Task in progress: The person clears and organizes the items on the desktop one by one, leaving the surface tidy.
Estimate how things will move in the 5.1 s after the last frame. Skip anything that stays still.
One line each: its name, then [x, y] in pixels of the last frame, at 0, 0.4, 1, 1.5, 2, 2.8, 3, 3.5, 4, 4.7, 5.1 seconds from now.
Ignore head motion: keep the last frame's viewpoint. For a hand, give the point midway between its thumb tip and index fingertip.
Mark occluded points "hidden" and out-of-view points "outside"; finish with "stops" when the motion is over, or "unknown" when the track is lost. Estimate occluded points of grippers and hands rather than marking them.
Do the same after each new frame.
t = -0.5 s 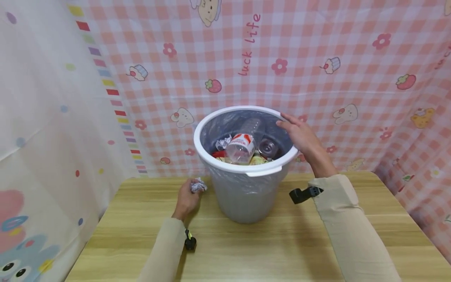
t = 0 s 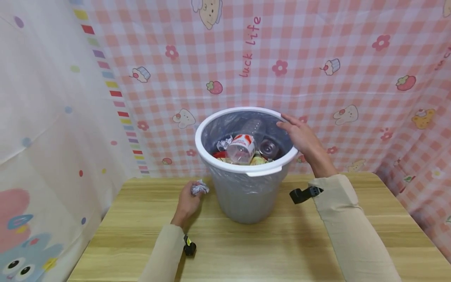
crumpled white paper ball: [200, 188] [197, 188] [192, 185] [187, 181] [181, 174] [175, 158] [174, 153] [177, 139] [186, 125] [208, 120] [215, 124]
left hand: [202, 187] [199, 187] [196, 182] [191, 178] [185, 171] [178, 157] [178, 152] [180, 138] [190, 126] [211, 121] [217, 124]

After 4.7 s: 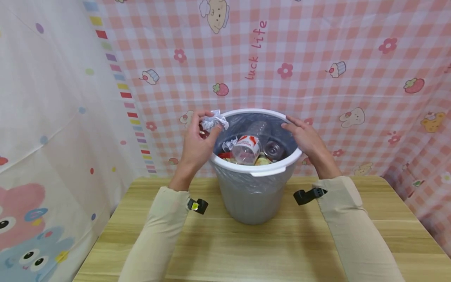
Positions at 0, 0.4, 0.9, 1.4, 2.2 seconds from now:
crumpled white paper ball: [214, 121] [220, 125] [220, 126] [220, 126] [228, 147]

